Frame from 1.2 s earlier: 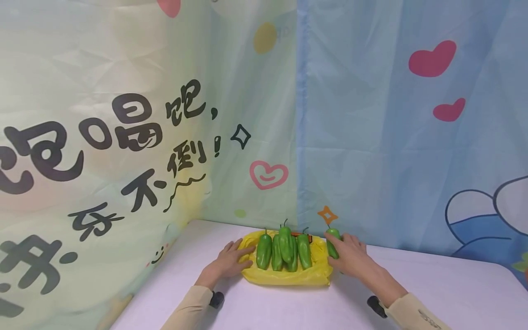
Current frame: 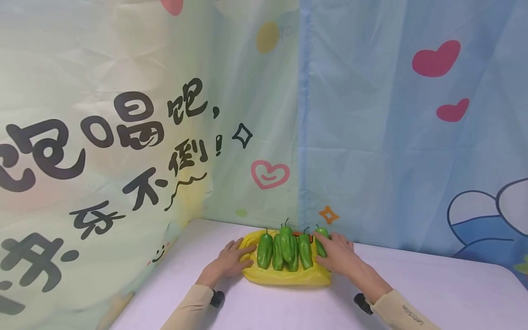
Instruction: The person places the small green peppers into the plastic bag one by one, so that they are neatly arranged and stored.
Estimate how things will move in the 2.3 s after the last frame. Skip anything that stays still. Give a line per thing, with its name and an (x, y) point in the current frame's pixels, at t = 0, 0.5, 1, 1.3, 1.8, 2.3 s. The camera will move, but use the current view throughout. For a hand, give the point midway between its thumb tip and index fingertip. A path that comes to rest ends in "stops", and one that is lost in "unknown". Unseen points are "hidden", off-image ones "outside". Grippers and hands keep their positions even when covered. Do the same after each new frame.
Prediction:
small green pepper: (322, 242) (315, 242) (311, 242) (307, 242) (303, 241) (302, 241)
right hand: (320, 243) (313, 241) (309, 242) (306, 242) (301, 241) (300, 241)

